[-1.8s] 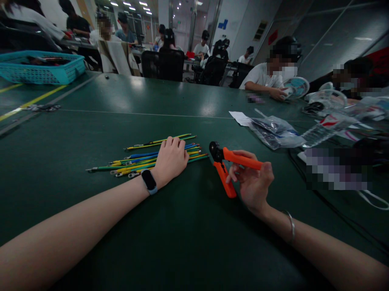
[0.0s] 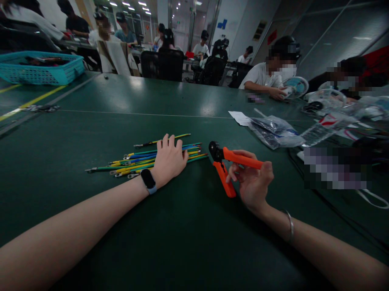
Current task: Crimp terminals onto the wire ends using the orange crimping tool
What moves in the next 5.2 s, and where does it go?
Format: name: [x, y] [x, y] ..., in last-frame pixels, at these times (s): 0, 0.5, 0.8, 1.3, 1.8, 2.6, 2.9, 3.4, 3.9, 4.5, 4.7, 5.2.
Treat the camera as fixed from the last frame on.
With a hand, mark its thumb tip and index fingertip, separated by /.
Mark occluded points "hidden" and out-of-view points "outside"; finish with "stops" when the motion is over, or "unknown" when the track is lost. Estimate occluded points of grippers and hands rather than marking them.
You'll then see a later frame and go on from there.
yellow wire with black sleeve: [163, 140] [165, 144] [166, 146] [164, 146] [177, 146] [179, 155] stops
left hand: [186, 150]/[180, 146] [187, 149]/[180, 146] [187, 149]/[180, 147] [187, 150]/[182, 146] [186, 148]/[190, 146] [192, 155]/[193, 155] [190, 152]/[198, 147] [192, 153]/[197, 151] stops
right hand: [268, 159]/[235, 155] [268, 159]/[234, 154] [268, 159]/[234, 154] [268, 158]/[234, 154] [268, 159]/[235, 154] [268, 158]/[235, 154] [267, 159]/[234, 154] [261, 157]/[233, 154] [257, 157]/[231, 155] [257, 162]/[233, 156] [261, 162]/[235, 156] [252, 165]/[227, 151]

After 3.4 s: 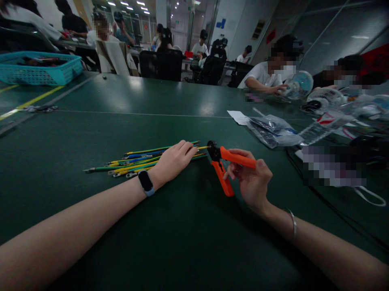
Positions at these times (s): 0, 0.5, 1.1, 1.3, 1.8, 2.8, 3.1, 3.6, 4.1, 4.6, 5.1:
yellow wire with black sleeve: [177, 154] [176, 154] [177, 154] [178, 154] [176, 154] [174, 156] [175, 157] [175, 156] [175, 154] [161, 143] hidden
left hand: [190, 152]/[195, 151] [191, 152]/[196, 150] [193, 153]/[197, 150] [194, 153]/[197, 151] [192, 154]/[196, 151] [185, 155]/[191, 151] [185, 157]/[191, 154] [190, 156]/[188, 157] [185, 155]/[187, 156] [172, 141]/[171, 142] [190, 158]/[181, 140]
right hand: [258, 156]/[231, 153] [255, 155]/[229, 154] [255, 161]/[231, 155] [258, 161]/[233, 155] [249, 164]/[225, 150] [254, 161]/[225, 149] [257, 163]/[228, 150] [267, 161]/[232, 150] [231, 154]/[233, 149] stops

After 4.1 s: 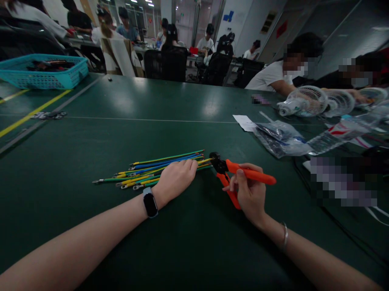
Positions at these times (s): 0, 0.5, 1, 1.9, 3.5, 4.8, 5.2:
orange crimping tool: [232, 173] [234, 173] [231, 173] [225, 188] [234, 177] stops
bundle of colored wires: [153, 171] [153, 171] [151, 168] [150, 168] [153, 163] [154, 166] [154, 166]
yellow wire with black sleeve: [180, 167] [166, 154] hidden hidden hidden hidden hidden
left hand: [190, 168]/[192, 168] [178, 153]/[177, 152] [195, 171]/[186, 151] [196, 170]/[185, 148] [191, 181]/[199, 166] [183, 178]/[185, 157] [184, 179]/[188, 158]
right hand: [237, 172]/[239, 166] [236, 171]/[239, 167] [236, 172]/[236, 169] [227, 208]/[236, 199] [233, 166]/[244, 182] [241, 170]/[244, 182] [243, 170]/[245, 181]

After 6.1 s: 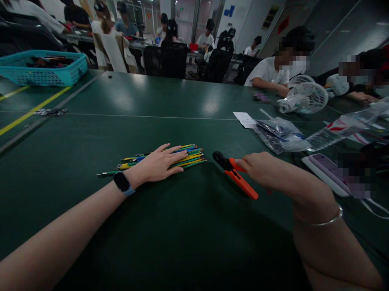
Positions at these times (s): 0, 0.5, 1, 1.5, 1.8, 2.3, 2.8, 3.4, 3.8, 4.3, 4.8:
long green wire: hidden hidden hidden hidden hidden [144, 179] [139, 187] stops
left hand: [184, 170]/[188, 154] [180, 161]/[188, 154] [170, 162]/[176, 156] [171, 159]/[175, 155] [168, 155]/[170, 152] [168, 175]/[170, 177] [167, 173]/[174, 169] [191, 174]/[181, 153] [190, 174]/[179, 154] [191, 174]/[185, 153] [187, 168]/[177, 150]
right hand: [242, 165]/[243, 174] [238, 162]/[242, 175] [241, 164]/[242, 174] [240, 164]/[242, 174] [239, 163]/[243, 174] [236, 161]/[242, 175] [236, 162]/[241, 173] [234, 163]/[241, 175] stops

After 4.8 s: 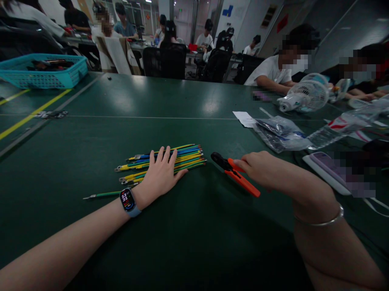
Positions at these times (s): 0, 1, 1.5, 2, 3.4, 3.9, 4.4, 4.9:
orange crimping tool: [233, 171] [233, 171] [220, 163] [222, 165] [224, 163] stops
long green wire: [136, 188] [132, 181] [132, 181] [133, 180] [140, 179] hidden hidden hidden
left hand: [187, 169]/[177, 150] [183, 163]/[179, 146] [181, 161]/[177, 144] [179, 165]/[176, 147] [184, 163]/[183, 163] [188, 163]/[193, 161] [190, 161]/[197, 157] [191, 160]/[197, 157]
right hand: [233, 161]/[242, 175] [232, 162]/[241, 174] [229, 148]/[228, 154] [221, 159]/[230, 158] [221, 156]/[230, 159] [225, 156]/[231, 159] [225, 156]/[234, 162] [225, 155]/[233, 158]

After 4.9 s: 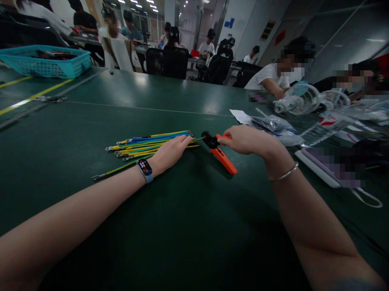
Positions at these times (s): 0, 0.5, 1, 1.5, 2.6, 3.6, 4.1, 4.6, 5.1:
left hand: [185, 146]/[192, 144] [186, 146]/[195, 144] [185, 147]/[194, 143] [186, 147]/[195, 143] [179, 149]/[180, 147] [183, 147]/[185, 147] [184, 146]/[188, 145] [183, 146]/[188, 146] [181, 148]/[182, 147]

